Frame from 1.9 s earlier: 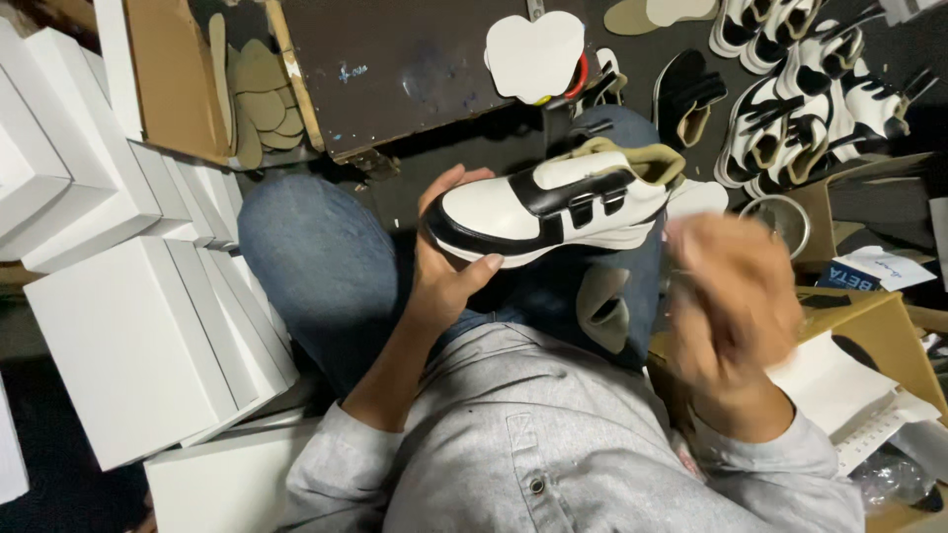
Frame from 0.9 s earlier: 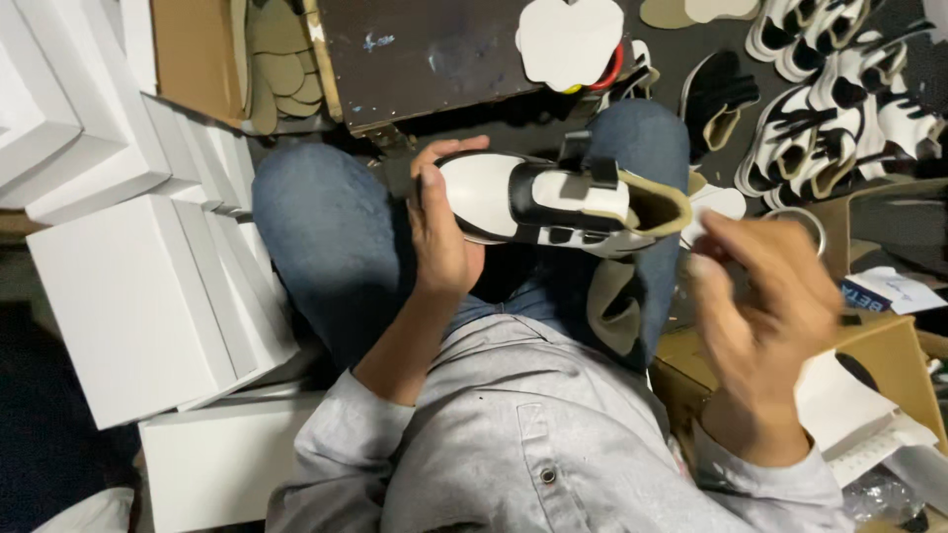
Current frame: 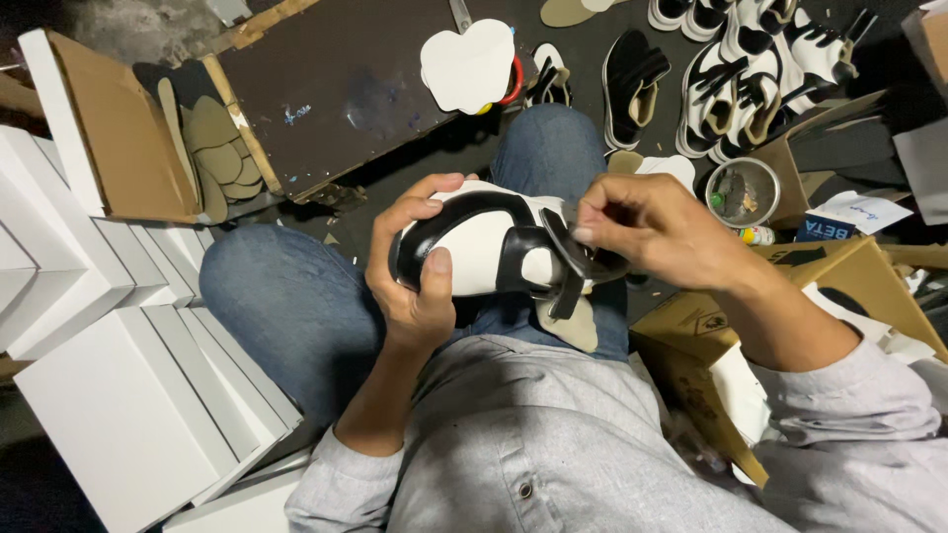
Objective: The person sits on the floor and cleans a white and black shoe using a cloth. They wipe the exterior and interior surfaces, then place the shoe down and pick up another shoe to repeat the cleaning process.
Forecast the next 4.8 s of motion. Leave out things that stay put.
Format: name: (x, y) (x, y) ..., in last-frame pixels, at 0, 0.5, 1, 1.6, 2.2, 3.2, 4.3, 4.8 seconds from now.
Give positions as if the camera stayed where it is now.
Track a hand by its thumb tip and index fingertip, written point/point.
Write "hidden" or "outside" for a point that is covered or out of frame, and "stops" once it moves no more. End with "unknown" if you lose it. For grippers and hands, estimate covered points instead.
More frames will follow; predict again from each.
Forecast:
white and black strap sneaker: (507, 244) (492, 202) (498, 197) (505, 194) (500, 194) (495, 194) (510, 230) (488, 230)
left hand: (436, 254)/(434, 216) (399, 193)/(390, 172) (444, 187)/(383, 161) (456, 184)/(391, 159) (461, 187)/(393, 157) (446, 181)/(383, 154) (501, 269)/(416, 198) (437, 250)/(401, 188)
right hand: (590, 245)/(595, 246) (617, 277)/(619, 261) (604, 208)/(620, 185) (628, 188)/(643, 167) (616, 177)/(637, 159) (595, 228)/(575, 192) (603, 210)/(612, 212) (586, 236)/(560, 228)

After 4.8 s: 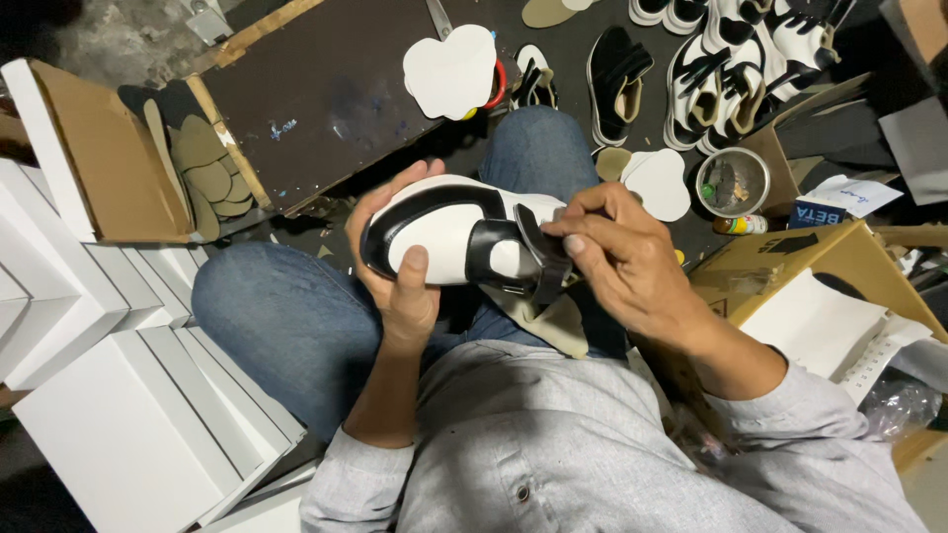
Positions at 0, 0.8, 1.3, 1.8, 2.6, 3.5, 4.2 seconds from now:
white and black strap sneaker: (477, 237) (503, 265) (505, 219) (504, 221) (487, 222) (502, 224) (491, 220)
left hand: (427, 260)/(388, 200) (478, 299)/(444, 240) (438, 223)/(401, 186) (434, 222)/(396, 188) (443, 224)/(398, 187) (459, 235)/(413, 191) (446, 226)/(400, 186)
right hand: (576, 237)/(549, 230) (559, 253)/(564, 242) (634, 325)/(631, 314) (545, 343)/(547, 324) (557, 258)/(579, 214) (638, 231)/(611, 214) (565, 258)/(585, 222)

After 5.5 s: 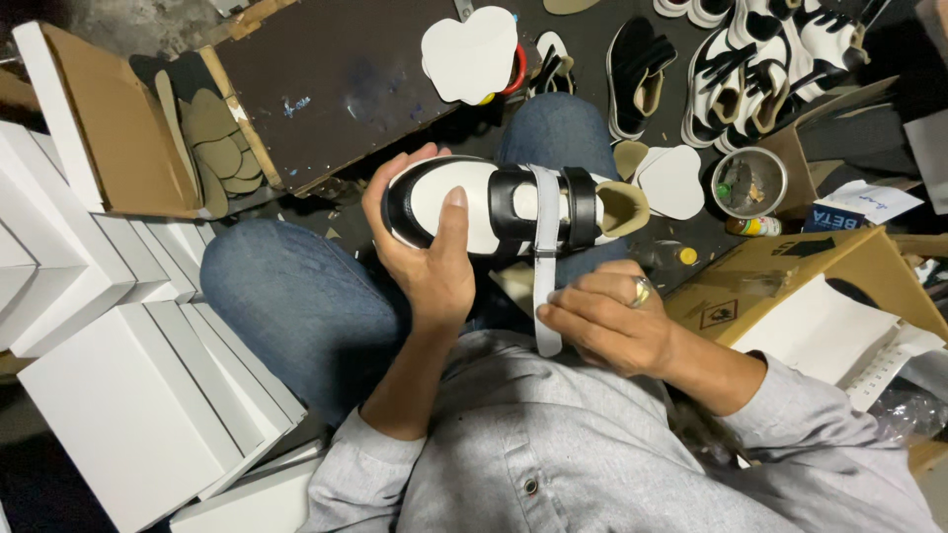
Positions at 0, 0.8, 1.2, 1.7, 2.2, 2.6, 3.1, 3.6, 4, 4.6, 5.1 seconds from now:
white and black strap sneaker: (512, 207) (513, 225) (485, 199) (514, 182) (550, 224) (528, 224) (459, 189) (436, 200) (421, 176) (365, 59) (358, 54)
beige cleaning cloth: (517, 287) (517, 287) (517, 287) (517, 287) (517, 287) (517, 287) (517, 287) (517, 287) (517, 287) (517, 287) (468, 264)
left hand: (459, 193)/(404, 162) (488, 243)/(428, 189) (382, 199)/(371, 181) (383, 207)/(414, 207) (388, 233)/(411, 181) (361, 216)/(401, 191) (308, 202)/(331, 186) (308, 191)/(287, 171) (430, 214)/(317, 185) (451, 228)/(417, 203) (518, 299)/(511, 257)
right hand: (564, 338)/(543, 321) (565, 214)/(586, 164) (623, 177)/(606, 111) (629, 156)/(602, 142) (689, 148)/(628, 141) (651, 162)/(610, 142) (585, 183)/(542, 156) (496, 243)/(491, 221) (474, 244)/(462, 203) (379, 125)/(428, 93) (422, 162)/(425, 130)

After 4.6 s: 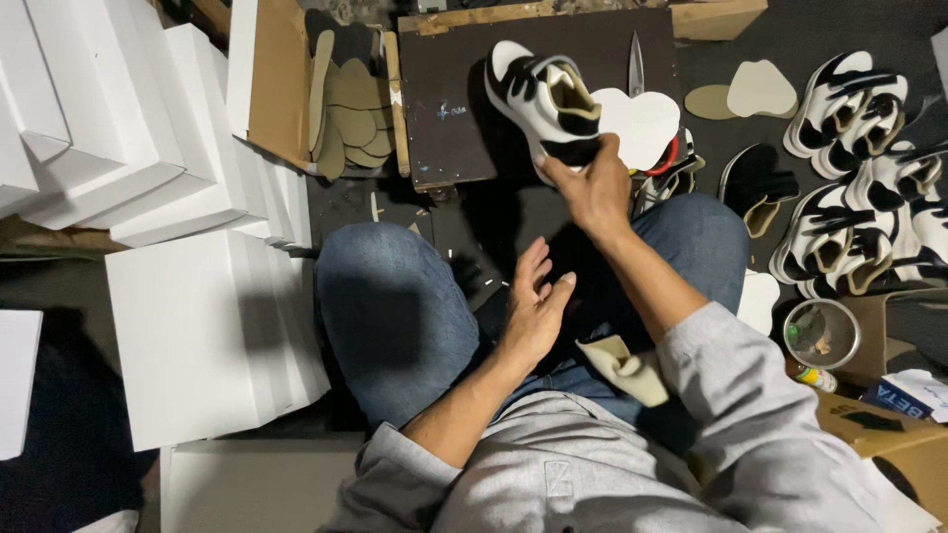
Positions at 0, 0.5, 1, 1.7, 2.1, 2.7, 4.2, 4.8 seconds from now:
white and black strap sneaker: (671, 169) (671, 169) (671, 169) (671, 169) (671, 169) (671, 169) (671, 169) (745, 119)
beige cleaning cloth: (625, 369) (593, 335) (559, 298) (568, 282) (568, 287) (574, 244) (607, 121) (607, 121)
left hand: (574, 287)/(544, 250) (594, 370)/(597, 327) (542, 289)/(553, 261) (551, 271)/(527, 233) (534, 274)/(534, 249) (526, 270)/(516, 253) (559, 298)/(552, 284) (589, 247)/(570, 205)
right hand: (541, 170)/(590, 157) (560, 214)/(571, 186) (561, 307)/(551, 271) (571, 283)/(567, 272) (571, 281)/(565, 278) (588, 241)/(584, 234) (667, 216)/(671, 216) (723, 292)/(719, 281)

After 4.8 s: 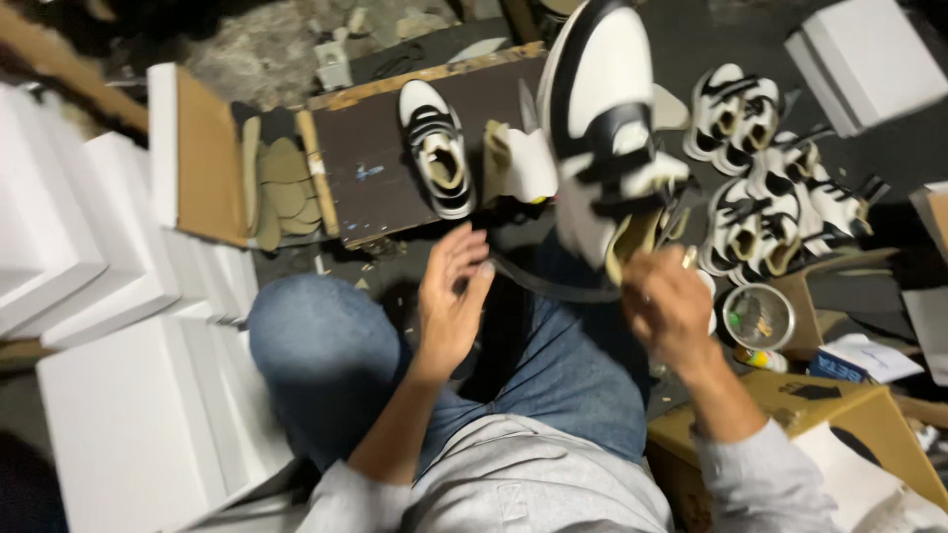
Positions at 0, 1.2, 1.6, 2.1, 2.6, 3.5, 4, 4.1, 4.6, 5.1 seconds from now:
white and black strap sneaker: (610, 141) (465, 302) (525, 342) (300, 298) (377, 314) (453, 328) (528, 352) (529, 350) (530, 346) (528, 365)
beige cleaning cloth: (496, 157) (496, 157) (496, 157) (496, 157) (496, 150) (772, 266) (773, 352) (760, 354) (702, 367) (731, 355)
left hand: (490, 272)/(470, 237) (437, 286)/(500, 298) (495, 299)/(541, 329) (348, 310)/(386, 306) (307, 302)/(419, 339) (422, 300)/(453, 306) (532, 306)/(528, 333) (534, 306)/(529, 333) (546, 294)/(531, 324) (476, 338)/(502, 340)
right hand: (627, 293)/(620, 285) (559, 308)/(542, 257) (598, 273)/(569, 257) (644, 235)/(644, 221) (495, 184)/(492, 165) (743, 289)/(790, 269) (781, 383)/(776, 360) (762, 397)/(761, 367) (702, 397)/(701, 384) (717, 369)/(741, 368)

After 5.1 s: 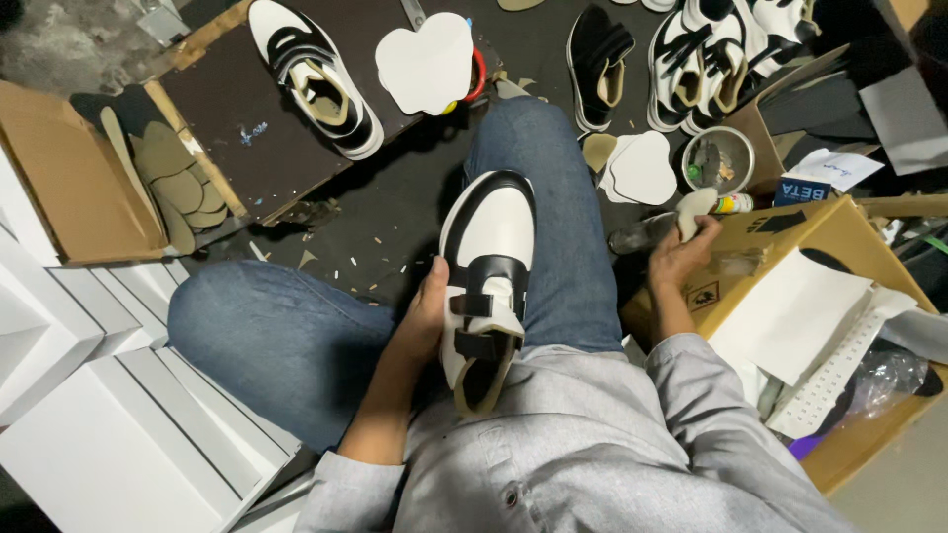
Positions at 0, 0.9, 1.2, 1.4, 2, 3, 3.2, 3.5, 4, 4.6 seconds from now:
white and black strap sneaker: (487, 289) (471, 290) (503, 285) (512, 285) (513, 283) (508, 280) (504, 283) (506, 280) (504, 280) (528, 293)
beige cleaning cloth: (693, 210) (686, 239) (698, 224) (690, 229) (702, 217) (557, 233) (506, 209) (547, 236) (543, 236) (526, 210)
clear bottle with yellow cap: (646, 234) (677, 208) (647, 243) (643, 245) (661, 246) stops
left hand: (424, 280)/(456, 272) (430, 261)/(508, 295) (463, 266)/(481, 268) (480, 256)/(498, 258) (492, 253)/(504, 254) (479, 246)/(493, 252) (478, 245)/(492, 253) (482, 248)/(498, 257) (471, 247)/(492, 257) (486, 248)/(499, 268)
right hand: (684, 228)/(706, 219) (705, 206)/(701, 204) (688, 235)/(706, 223) (680, 247)/(699, 230) (698, 233)/(698, 223) (565, 283)/(547, 256) (536, 254)/(507, 227) (565, 281)/(546, 253) (565, 287)/(546, 259) (564, 248)/(534, 232)

